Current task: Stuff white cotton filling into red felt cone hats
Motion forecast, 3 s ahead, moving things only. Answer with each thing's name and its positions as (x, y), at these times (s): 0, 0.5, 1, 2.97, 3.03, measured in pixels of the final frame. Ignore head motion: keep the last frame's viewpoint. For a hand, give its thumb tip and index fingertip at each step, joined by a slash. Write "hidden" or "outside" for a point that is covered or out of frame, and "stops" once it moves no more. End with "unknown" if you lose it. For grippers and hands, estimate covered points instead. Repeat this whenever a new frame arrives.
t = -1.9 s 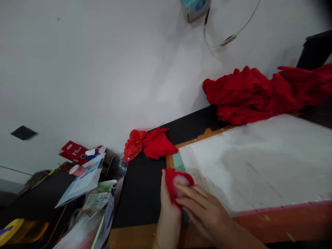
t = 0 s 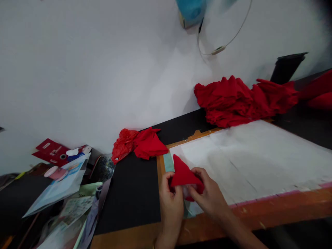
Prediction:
red felt cone hat: (184, 176) (186, 175) (185, 179) (184, 192) (183, 191)
left hand: (177, 184)/(175, 175) (182, 189)/(176, 176) (184, 190)/(183, 176) (172, 176)/(178, 169) (169, 175)/(179, 169)
right hand: (193, 185)/(191, 173) (201, 189)/(197, 183) (197, 189)/(187, 177) (178, 199)/(168, 185) (180, 201)/(170, 188)

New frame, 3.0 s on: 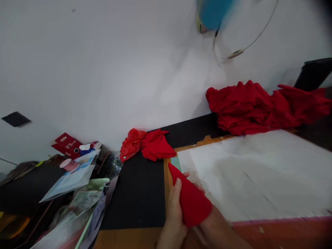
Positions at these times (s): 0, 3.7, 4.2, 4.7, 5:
red felt cone hat: (191, 198) (188, 195) (186, 193) (187, 191) (193, 179)
white cotton wad: hidden hidden hidden (189, 214) (194, 192)
left hand: (178, 179)/(187, 175) (170, 174)/(181, 175) (172, 174)/(185, 177) (177, 170)/(183, 174) (187, 186)/(181, 173)
right hand: (187, 208)/(177, 193) (202, 217)/(187, 207) (196, 214)/(181, 201) (199, 201)/(192, 190) (205, 186)/(201, 180)

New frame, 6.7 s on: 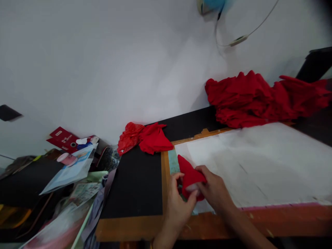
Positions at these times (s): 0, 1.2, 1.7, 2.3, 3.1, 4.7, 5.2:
red felt cone hat: hidden hidden hidden hidden hidden (165, 147) (192, 177)
left hand: (190, 189)/(185, 175) (168, 190)/(176, 189) (187, 196)/(194, 185) (184, 181)/(188, 180) unknown
right hand: (201, 183)/(194, 172) (218, 181)/(213, 178) (246, 202)/(241, 194) (247, 202)/(242, 193) unknown

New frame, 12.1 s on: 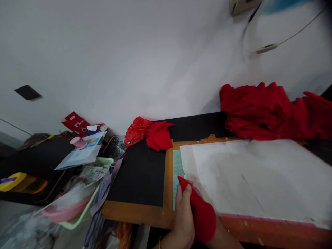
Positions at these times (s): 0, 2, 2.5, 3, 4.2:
red felt cone hat: (200, 212) (185, 191) (188, 176) (198, 175) (257, 188)
left hand: (189, 186)/(190, 186) (177, 166)/(182, 170) (174, 162)/(175, 160) (188, 172)/(184, 164) (275, 229)/(297, 229)

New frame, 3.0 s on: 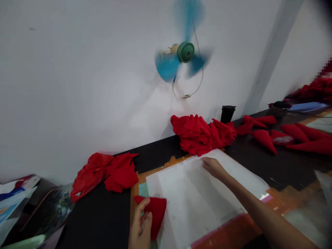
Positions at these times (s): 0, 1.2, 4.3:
red felt cone hat: (155, 212) (196, 205) (196, 205)
left hand: (153, 209)/(150, 201) (224, 237)/(232, 228) outside
right hand: (203, 165)/(200, 166) (310, 247)/(312, 225) (281, 242)/(276, 219)

